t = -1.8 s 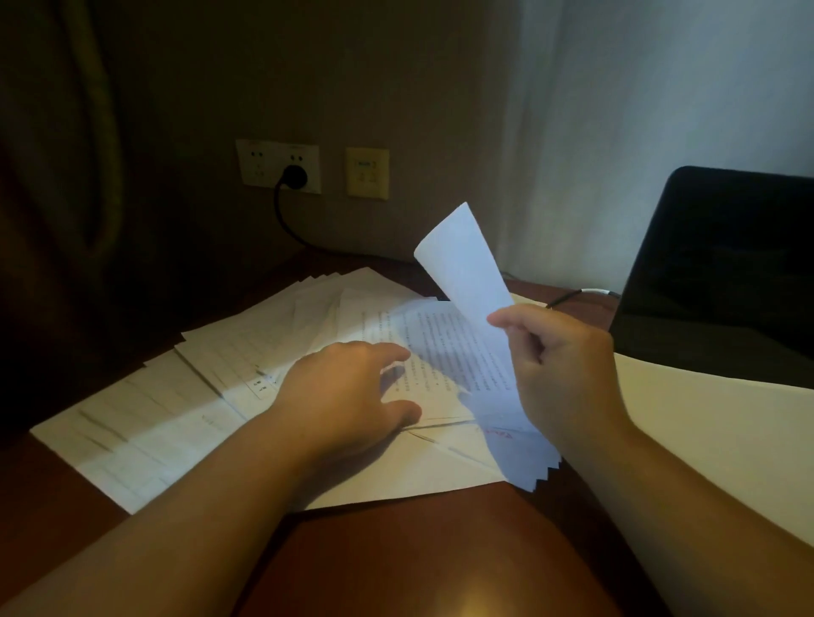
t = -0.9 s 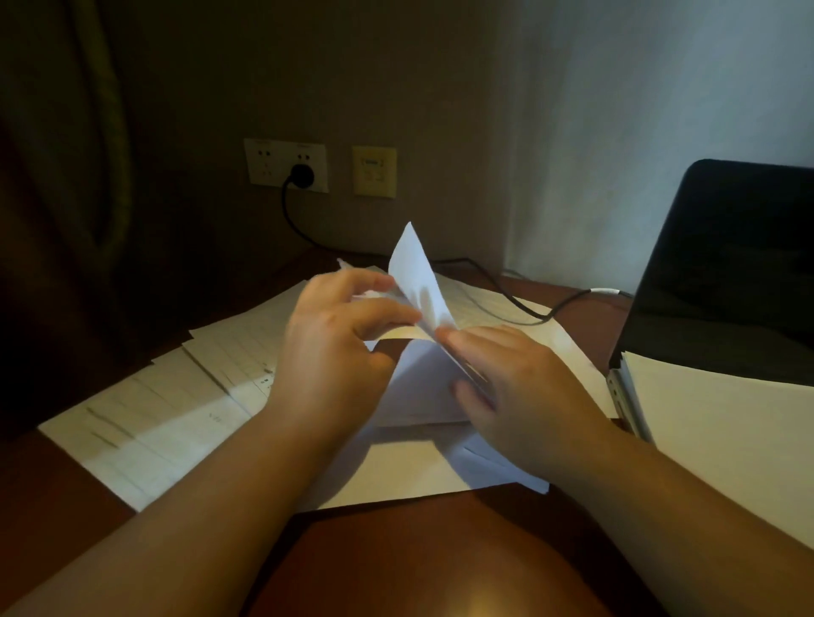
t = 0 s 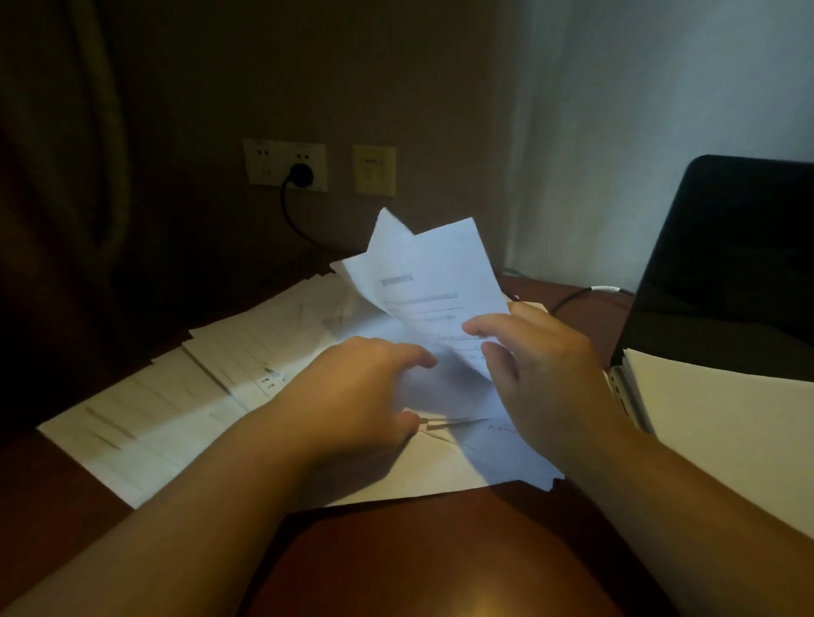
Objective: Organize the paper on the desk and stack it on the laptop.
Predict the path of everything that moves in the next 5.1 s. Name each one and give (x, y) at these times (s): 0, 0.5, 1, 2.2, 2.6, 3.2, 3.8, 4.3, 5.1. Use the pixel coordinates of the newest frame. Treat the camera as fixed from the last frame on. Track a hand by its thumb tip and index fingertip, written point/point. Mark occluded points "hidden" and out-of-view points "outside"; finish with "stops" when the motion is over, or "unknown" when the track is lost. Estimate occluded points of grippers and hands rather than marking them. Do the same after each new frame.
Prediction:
sheaf of papers with dense printed table: (432, 286) (424, 312) (449, 284) (423, 297) (398, 296) (393, 318) (432, 312) (436, 309) (398, 154)
left hand: (422, 415)/(439, 353) (415, 343)/(404, 293) (421, 422)/(426, 361) (386, 305)/(385, 250) (324, 278)/(380, 299) (265, 274)/(288, 272) (248, 237)/(338, 246) (357, 309)/(359, 311) (308, 216)/(284, 193)
right hand: (480, 343)/(469, 325) (450, 374)/(447, 365) (483, 340)/(479, 312) (460, 361)/(453, 335) (475, 338)/(470, 262) (509, 293)/(581, 201) (539, 268)/(526, 276) (547, 280)/(519, 278) (554, 256)/(554, 234)

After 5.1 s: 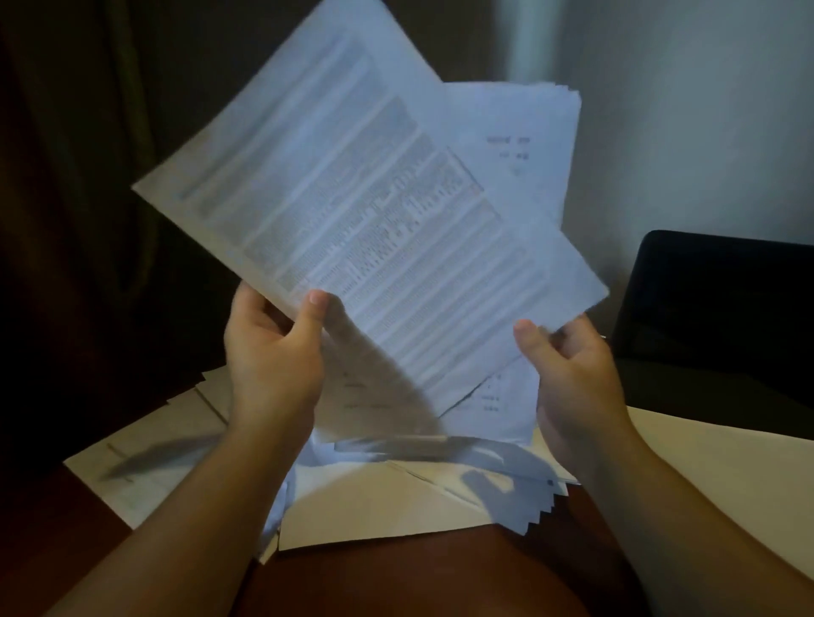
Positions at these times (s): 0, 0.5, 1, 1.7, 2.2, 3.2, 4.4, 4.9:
sheaf of papers with dense printed table: (388, 235) (385, 237) (411, 267) (384, 283) (435, 275) (436, 256) (682, 377) (750, 462)
left hand: (312, 285)/(293, 265) (331, 303)/(288, 264) (343, 309)/(318, 274) (380, 317)/(376, 283) (369, 302)/(361, 276) (373, 329)/(352, 288) (569, 395)/(545, 363) (777, 562)/(715, 480)
right hand: (522, 319)/(522, 300) (551, 318)/(537, 293) (523, 333)/(503, 341) (489, 352)/(513, 312) (512, 344)/(510, 322) (528, 318)/(519, 315) outside outside

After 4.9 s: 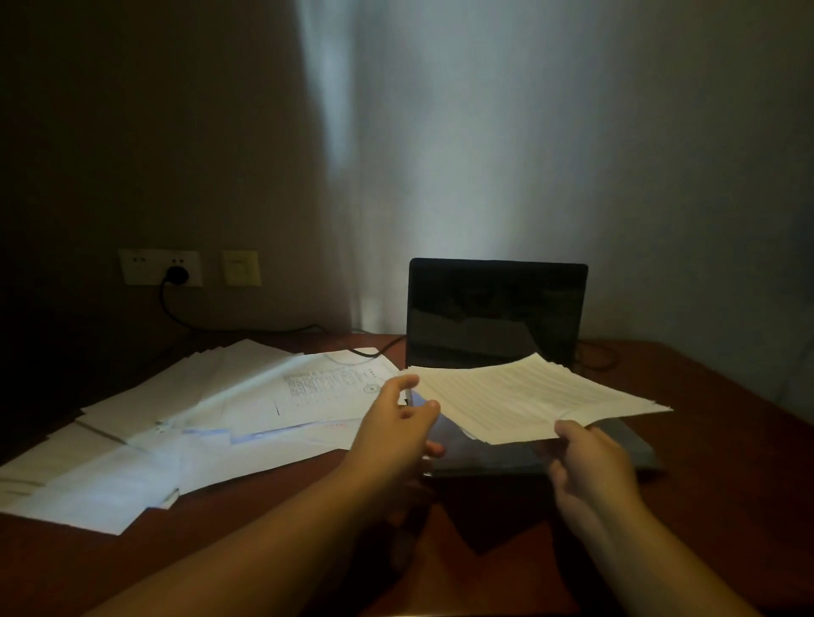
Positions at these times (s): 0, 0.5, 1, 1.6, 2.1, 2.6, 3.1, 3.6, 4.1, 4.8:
sheaf of papers with stamped form on top: (324, 385) (324, 385) (324, 385) (324, 385) (324, 385) (283, 380) (283, 375) (277, 373) (271, 362) (275, 355)
left hand: (437, 399)/(421, 375) (456, 420)/(436, 393) (439, 418)/(445, 434) (412, 419)/(404, 392) (294, 399)/(290, 377) (277, 426)/(270, 423) (267, 382)/(276, 379) (259, 371)/(271, 362) (259, 368)/(231, 334) (272, 410)/(286, 383)
right hand: (550, 426)/(549, 418) (521, 414)/(527, 414) (533, 424)/(516, 439) (442, 404)/(436, 403) (314, 380)/(315, 356) (291, 402)/(293, 388) (288, 420)/(285, 363) (284, 420)/(283, 341) (312, 374)/(305, 373) (314, 373)/(297, 364)

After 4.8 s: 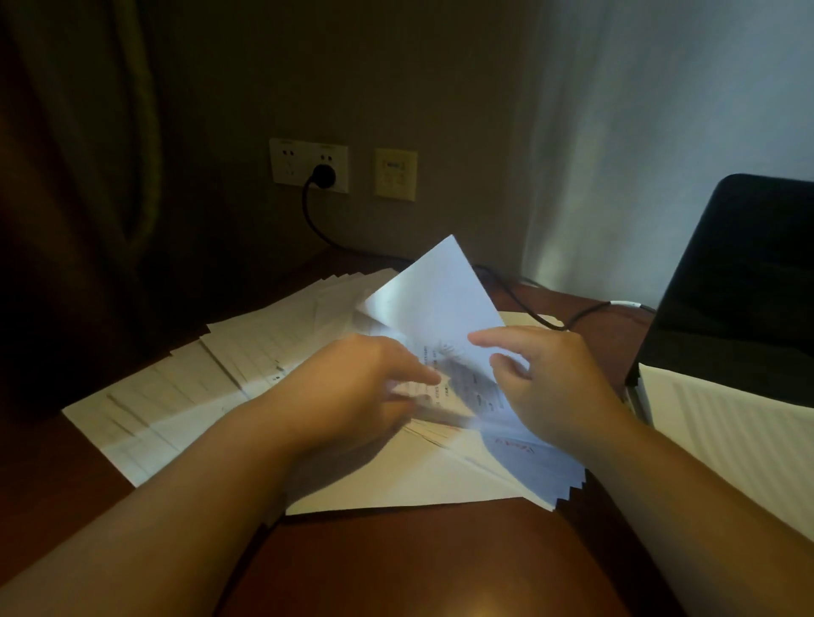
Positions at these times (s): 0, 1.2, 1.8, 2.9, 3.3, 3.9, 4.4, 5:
sheaf of papers with stamped form on top: (439, 312) (437, 301) (421, 336) (420, 301) (412, 317) (431, 278) (451, 339) (458, 267)
left hand: (424, 397)/(447, 358) (422, 388)/(434, 369) (403, 362)/(413, 357) (411, 401)/(421, 384) (389, 366)/(395, 366) (460, 338)/(417, 277) (412, 333)/(418, 296) (392, 304)/(389, 263)
right hand: (491, 353)/(467, 332) (484, 349)/(462, 330) (439, 409)/(428, 370) (475, 355)/(454, 333) (444, 385)/(432, 349) (461, 346)/(483, 251) (480, 325)/(483, 278) (540, 311)/(529, 289)

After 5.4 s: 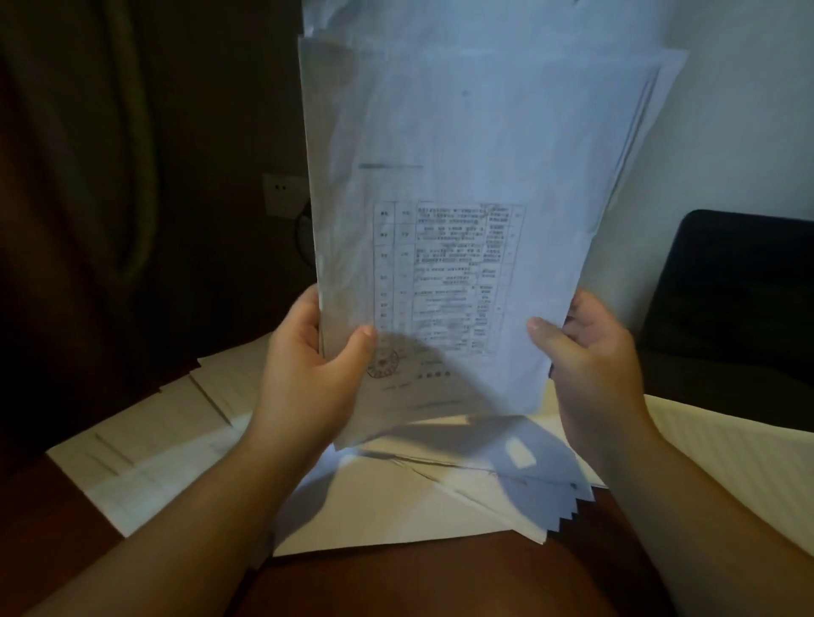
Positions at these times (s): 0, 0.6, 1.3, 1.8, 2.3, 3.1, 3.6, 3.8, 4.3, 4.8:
sheaf of papers with stamped form on top: (458, 242) (456, 266) (433, 253) (505, 238) (767, 368) outside outside outside (764, 466) (764, 466)
left hand: (372, 322)/(359, 280) (375, 334)/(368, 315) (352, 300)/(351, 294) (391, 269)/(393, 261) (618, 356)/(621, 359) (741, 442)/(676, 365) (740, 507)/(714, 497) (788, 561)/(733, 508) (731, 571)/(710, 523) (457, 484)/(446, 405)
right hand: (533, 318)/(528, 290) (520, 335)/(514, 305) (519, 303)/(505, 312) (596, 289)/(577, 303) outside outside outside outside outside (492, 449)/(483, 391)

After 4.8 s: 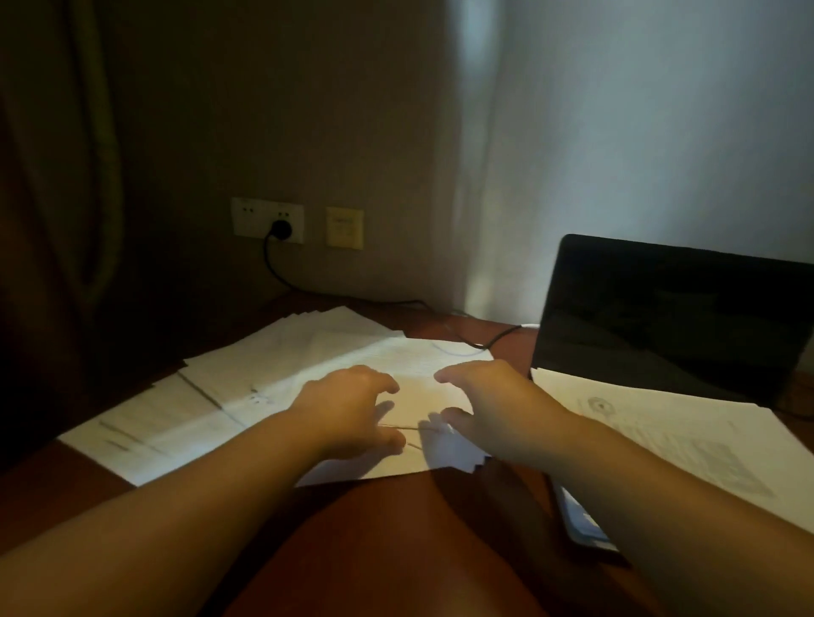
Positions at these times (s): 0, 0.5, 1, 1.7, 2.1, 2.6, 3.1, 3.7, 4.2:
sheaf of papers with bold-lettered flyer: (413, 375) (388, 366) (396, 371) (404, 315) (399, 312) (368, 349) (381, 332) (410, 305) (402, 309)
left hand: (411, 437)/(402, 382) (383, 415)/(393, 402) (375, 378)/(375, 358) (374, 397)/(369, 316) (375, 425)/(378, 374) (362, 385)/(366, 384) (346, 354)/(312, 302) (375, 423)/(378, 391) (352, 415)/(368, 407)
right hand: (434, 404)/(428, 366) (399, 424)/(400, 420) (413, 385)/(411, 388) (448, 350)/(453, 333) (437, 357)/(426, 342) (397, 402)/(388, 375) (421, 377)/(413, 355) (442, 352)/(430, 329) (435, 357)/(423, 337)

